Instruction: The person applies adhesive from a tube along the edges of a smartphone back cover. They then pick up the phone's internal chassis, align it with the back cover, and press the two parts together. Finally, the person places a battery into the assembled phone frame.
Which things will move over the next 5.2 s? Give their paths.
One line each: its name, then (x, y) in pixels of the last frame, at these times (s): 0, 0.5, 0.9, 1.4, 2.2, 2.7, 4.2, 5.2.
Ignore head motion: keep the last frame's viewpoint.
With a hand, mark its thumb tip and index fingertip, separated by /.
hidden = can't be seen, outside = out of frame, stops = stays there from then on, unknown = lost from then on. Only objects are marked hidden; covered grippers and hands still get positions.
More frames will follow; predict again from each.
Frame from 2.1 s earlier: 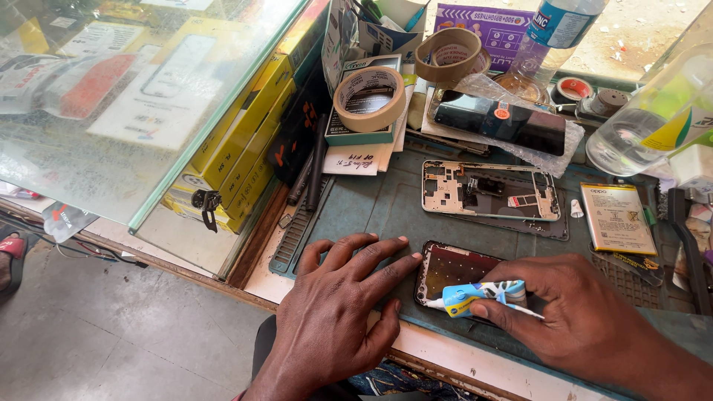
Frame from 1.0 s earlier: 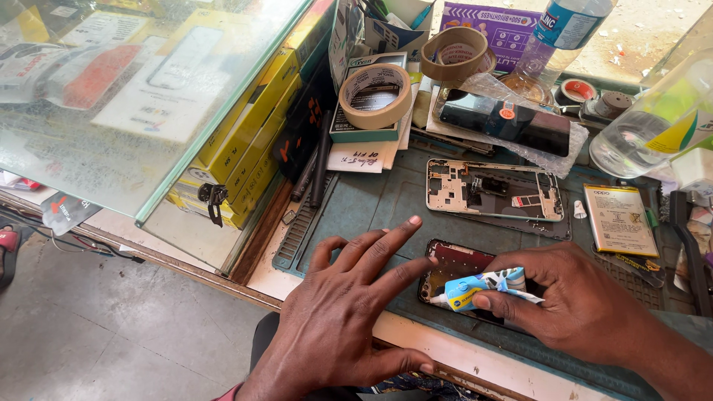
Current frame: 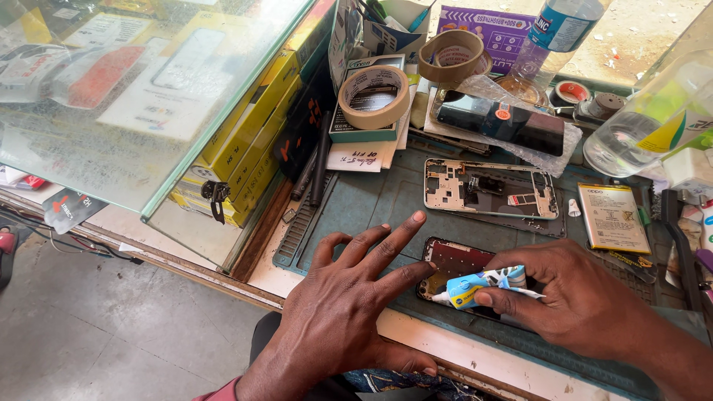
blue and white adhesive tube: (480, 287) (486, 289) (494, 291) (504, 293) (529, 301) (546, 305) (597, 320) (621, 325)
right hand: (473, 302)/(483, 285) (483, 303)/(493, 283) (489, 304)/(497, 280) (500, 309)/(508, 287) (527, 317)/(530, 300) (540, 321)/(540, 307) (602, 337)/(595, 309) (625, 343)/(622, 318)

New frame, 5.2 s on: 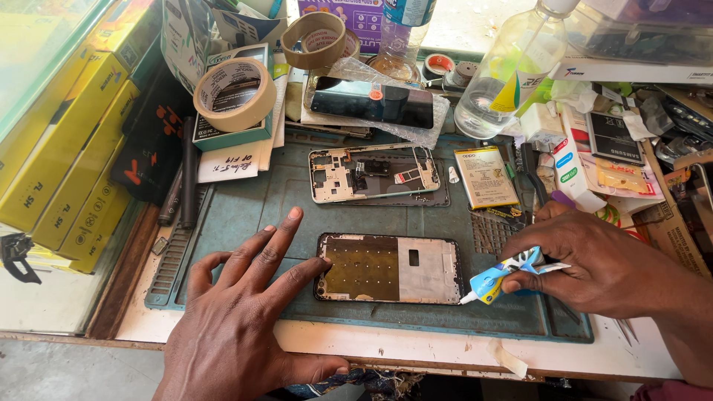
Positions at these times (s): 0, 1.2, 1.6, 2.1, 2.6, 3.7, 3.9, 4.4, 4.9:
blue and white adhesive tube: (501, 275) (524, 326) (392, 378) (337, 344) (275, 254) (324, 285) stops
small white tube cap: (453, 175) (453, 175) (453, 175) (453, 175) (453, 163) (380, 243) (380, 247) (379, 245) (382, 253)
left hand: (345, 384)/(318, 268) (359, 370)/(328, 284) (393, 390)/(383, 332) (353, 337)/(342, 295) (292, 251)/(289, 207) (336, 299)/(346, 242) (337, 299)/(347, 243) stops
right hand: (506, 290)/(501, 268) (500, 359)/(503, 309) (403, 400)/(392, 353) (515, 260)/(533, 274) (453, 174)/(460, 163) (395, 254)/(389, 235) (394, 257)/(388, 240) (393, 256)/(388, 239) (395, 263)/(389, 246)

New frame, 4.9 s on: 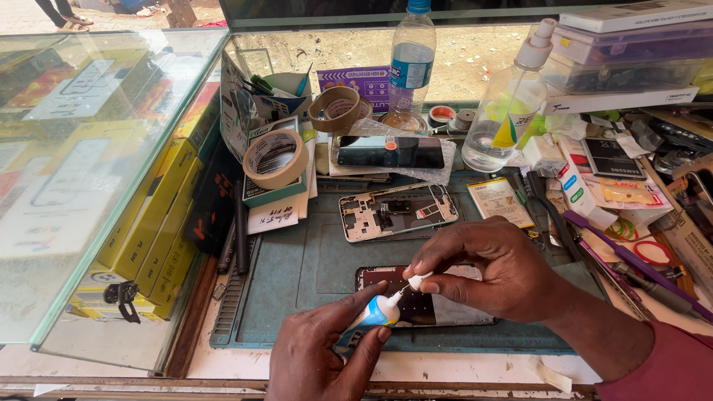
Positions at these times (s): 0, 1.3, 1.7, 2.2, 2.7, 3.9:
blue and white adhesive tube: (371, 317) (377, 335) (381, 332) (569, 157) (628, 112) (618, 151)
small white tube cap: (418, 281) (412, 314) (413, 306) hidden hidden (620, 179)
left hand: (385, 331)/(386, 278) (399, 346)/(397, 300) (402, 353)/(388, 289) (387, 335)/(376, 284) (393, 341)/(384, 293) (338, 300)/(341, 298)
right hand: (430, 287)/(423, 273) (408, 331)/(410, 303) (419, 314)/(417, 294) (619, 134)/(632, 135) (662, 106)/(672, 113) (416, 161)/(419, 146)

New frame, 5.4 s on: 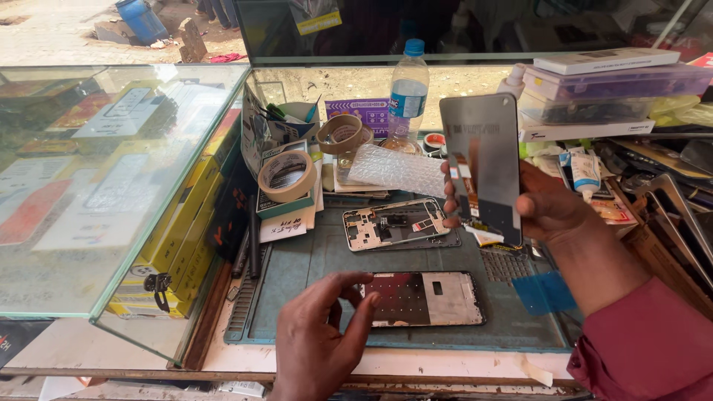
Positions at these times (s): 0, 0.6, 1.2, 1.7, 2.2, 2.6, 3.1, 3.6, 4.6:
black-rimmed phone chassis with metal plate: (421, 299) (421, 299) (421, 299) (421, 299) (421, 299) (421, 299) (421, 299) (422, 297) (376, 278)
black phone screen with orange sticker: (483, 169) (469, 190) (470, 186) (467, 192) (464, 193) (462, 188) (462, 187) (463, 190) (429, 248)
left hand: (375, 294)/(369, 272) (443, 222)/(432, 174) (428, 253)/(424, 241) (420, 262)/(427, 249) (415, 264)/(403, 210) (376, 340)/(345, 247) (366, 338)/(354, 257) (365, 335)/(361, 265) (341, 297)/(320, 240)
right hand: (523, 201)/(456, 160) (512, 220)/(438, 184) (514, 220)/(440, 185) (512, 225)/(437, 188) (505, 230)/(437, 193) (499, 230)/(437, 189) (499, 227)/(440, 185) (499, 232)/(443, 184) (462, 290)/(417, 227)

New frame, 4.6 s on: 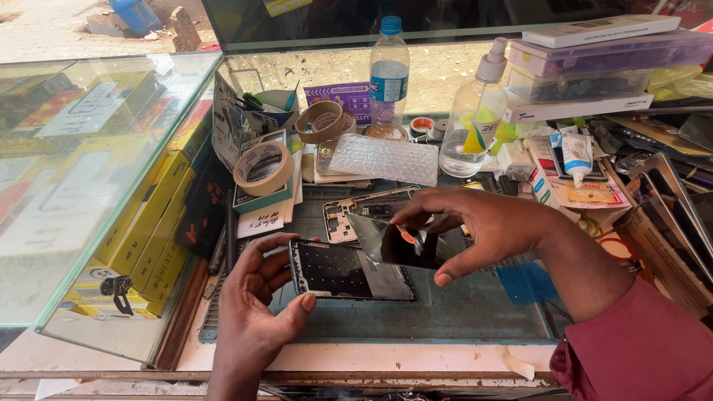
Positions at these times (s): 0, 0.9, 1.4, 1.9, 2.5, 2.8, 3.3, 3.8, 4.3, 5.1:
black-rimmed phone chassis with metal plate: (352, 274) (347, 280) (347, 279) (348, 276) (357, 280) (362, 285) (361, 287) stops
black phone screen with orange sticker: (401, 243) (382, 256) (373, 255) (371, 252) (367, 253) (365, 253) (364, 254) (362, 256) stops
left hand: (314, 295)/(293, 237) (322, 293)/(301, 240) (325, 279)/(306, 232) (329, 265)/(309, 218) (356, 277)/(327, 225) (359, 280)/(330, 226) (360, 283)/(332, 226) stops
right hand: (439, 284)/(395, 220) (420, 297)/(378, 235) (409, 297)/(372, 236) (404, 296)/(370, 234) (401, 298)/(367, 236) (399, 300)/(366, 236) (398, 303)/(361, 237) (397, 306)/(359, 236) (397, 308)/(357, 236) (393, 309)/(353, 234)

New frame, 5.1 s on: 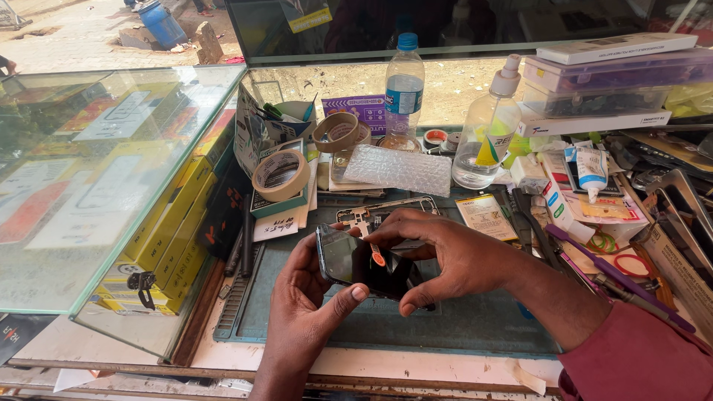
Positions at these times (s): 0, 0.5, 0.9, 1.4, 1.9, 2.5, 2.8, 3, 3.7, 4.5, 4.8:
black-rimmed phone chassis with metal plate: (371, 287) (366, 286) (361, 278) (331, 266) (330, 266) (325, 271) (327, 265) (327, 264) (359, 273) (370, 270) (369, 269)
black phone screen with orange sticker: (371, 263) (366, 262) (361, 264) (332, 250) (332, 251) (329, 254) (328, 251) (328, 250) (359, 263) (370, 258) (369, 258)
left hand: (367, 289)/(340, 229) (363, 285)/(336, 226) (334, 274)/(319, 227) (284, 253)/(298, 230) (281, 253)/(301, 230) (268, 252)/(298, 227) (271, 249)/(301, 229) (273, 250)/(301, 232) (338, 285)/(311, 227) (318, 258)/(328, 223) (311, 257)/(324, 225)
right hand: (402, 312)/(364, 239) (399, 312)/(360, 238) (435, 284)/(365, 216) (400, 278)/(367, 219) (404, 266)/(358, 227) (396, 292)/(370, 232) (385, 288)/(364, 242) (387, 286)/(364, 242) (414, 331)/(364, 220) (404, 286)/(371, 208) (402, 284)/(370, 208)

